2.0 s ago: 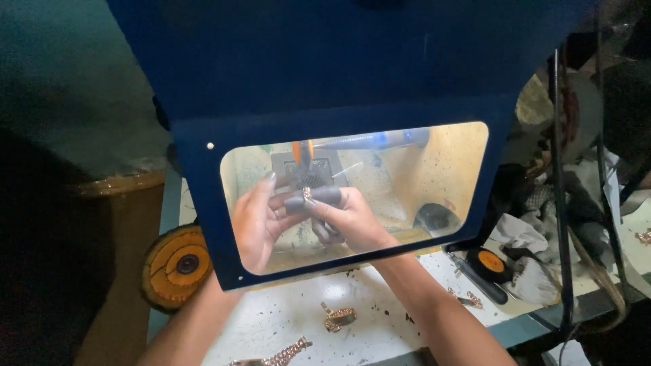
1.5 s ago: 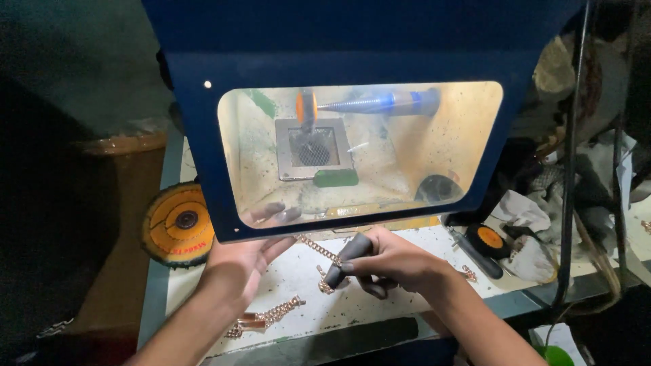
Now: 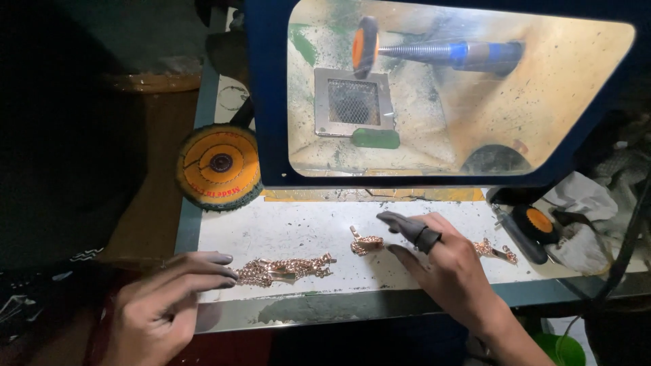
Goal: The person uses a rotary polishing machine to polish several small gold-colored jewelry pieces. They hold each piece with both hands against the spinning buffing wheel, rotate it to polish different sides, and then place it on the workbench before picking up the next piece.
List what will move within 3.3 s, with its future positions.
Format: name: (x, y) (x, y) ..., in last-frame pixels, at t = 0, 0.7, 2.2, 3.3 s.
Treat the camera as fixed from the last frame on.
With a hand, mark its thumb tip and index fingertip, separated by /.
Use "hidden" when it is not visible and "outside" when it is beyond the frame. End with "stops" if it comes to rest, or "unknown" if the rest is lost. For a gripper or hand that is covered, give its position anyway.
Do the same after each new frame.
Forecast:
gold chain bracelet with plate: (365, 243) (369, 232) (378, 214) (373, 227)
left hand: (207, 292)/(232, 288) (375, 249)/(380, 217) (340, 218)/(350, 204) (325, 223)/(336, 193)
right hand: (394, 250)/(391, 216) (385, 239)/(390, 201) (402, 218)/(405, 204) (400, 242)/(411, 218)

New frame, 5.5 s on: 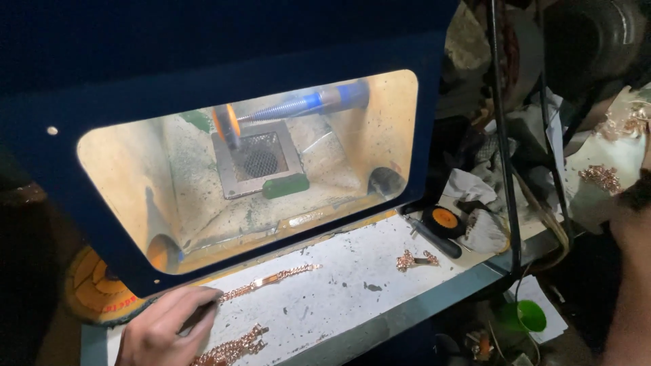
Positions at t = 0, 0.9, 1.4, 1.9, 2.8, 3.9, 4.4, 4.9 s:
bunch of gold chain bracelets: (600, 178) (606, 174) (609, 171) (630, 167) (361, 242) stops
left hand: (216, 305)/(217, 297) (215, 304)/(218, 305) (213, 310)/(215, 301) (215, 311)/(216, 300) (205, 308)/(207, 301) (204, 310)/(207, 304) (202, 315)/(205, 302) (205, 317)/(208, 298)
right hand: (602, 166)/(633, 132) (571, 189)/(590, 186) (613, 161)/(621, 146) (632, 175)/(645, 159) (430, 235)/(434, 200) (573, 174)/(594, 166) (496, 229)/(509, 205) (377, 261)/(393, 229)

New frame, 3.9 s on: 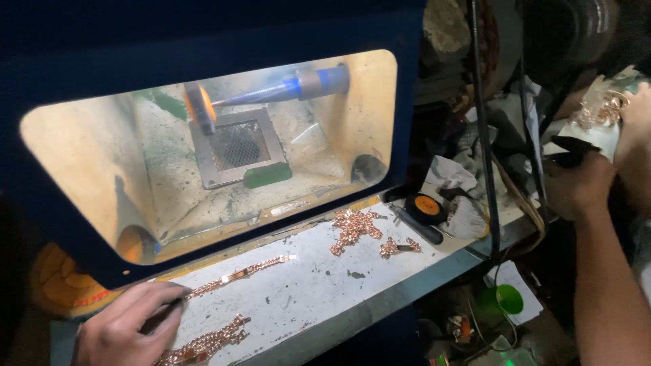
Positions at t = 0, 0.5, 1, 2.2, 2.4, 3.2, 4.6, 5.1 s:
gold chain bracelet with plate: (237, 274) (237, 275) (239, 274) (237, 237) (236, 234) (237, 236) (235, 229) (239, 234)
green polishing compound bar: (267, 175) (267, 175) (267, 175) (267, 175) (267, 175) (232, 163) (233, 164) (256, 176)
left hand: (183, 301)/(185, 295) (181, 306)/(184, 293) (184, 309)/(187, 289) (229, 203)/(238, 191) (231, 199)/(241, 184) (234, 196)/(231, 184) (225, 191)/(219, 177) (222, 194)/(227, 185)
right hand: (551, 162)/(570, 154) (476, 215)/(489, 190) (361, 249)/(377, 217) (248, 208)/(246, 189) (265, 182)/(256, 171) (195, 154)/(217, 121) (218, 175)/(244, 140) (266, 178)/(267, 177)

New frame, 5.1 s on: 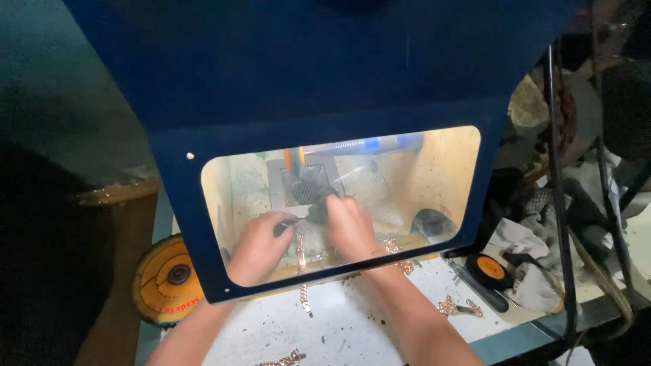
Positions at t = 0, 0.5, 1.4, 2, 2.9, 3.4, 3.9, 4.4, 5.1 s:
gold chain bracelet with plate: (302, 266) (302, 274) (294, 229) (292, 208) (296, 186) stops
left hand: (294, 228)/(297, 219) (297, 236)/(306, 228) (286, 212)/(284, 192) (287, 203)/(283, 184) (289, 178)/(288, 165) stops
right hand: (331, 217)/(332, 216) (320, 206)/(328, 214) (280, 235)/(287, 209) (285, 215)/(286, 221) (293, 183)/(299, 203) (293, 181)/(296, 206) (291, 184)/(293, 203) stops

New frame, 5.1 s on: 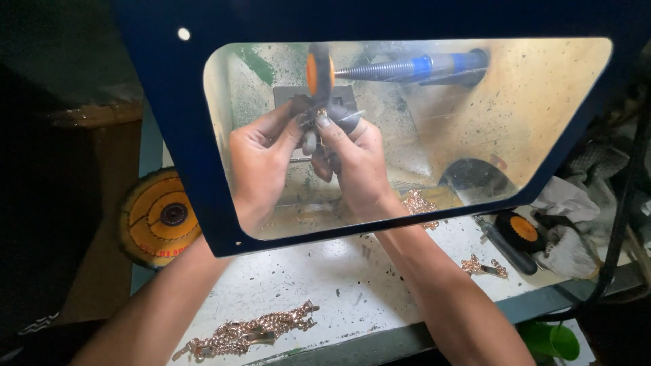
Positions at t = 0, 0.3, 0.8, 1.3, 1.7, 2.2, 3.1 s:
right hand: (318, 113)/(312, 136) (321, 117)/(319, 139) (320, 114)/(322, 139) (320, 118)/(330, 143) (322, 126)/(337, 153) (314, 120)/(331, 141) (315, 122)/(327, 150)

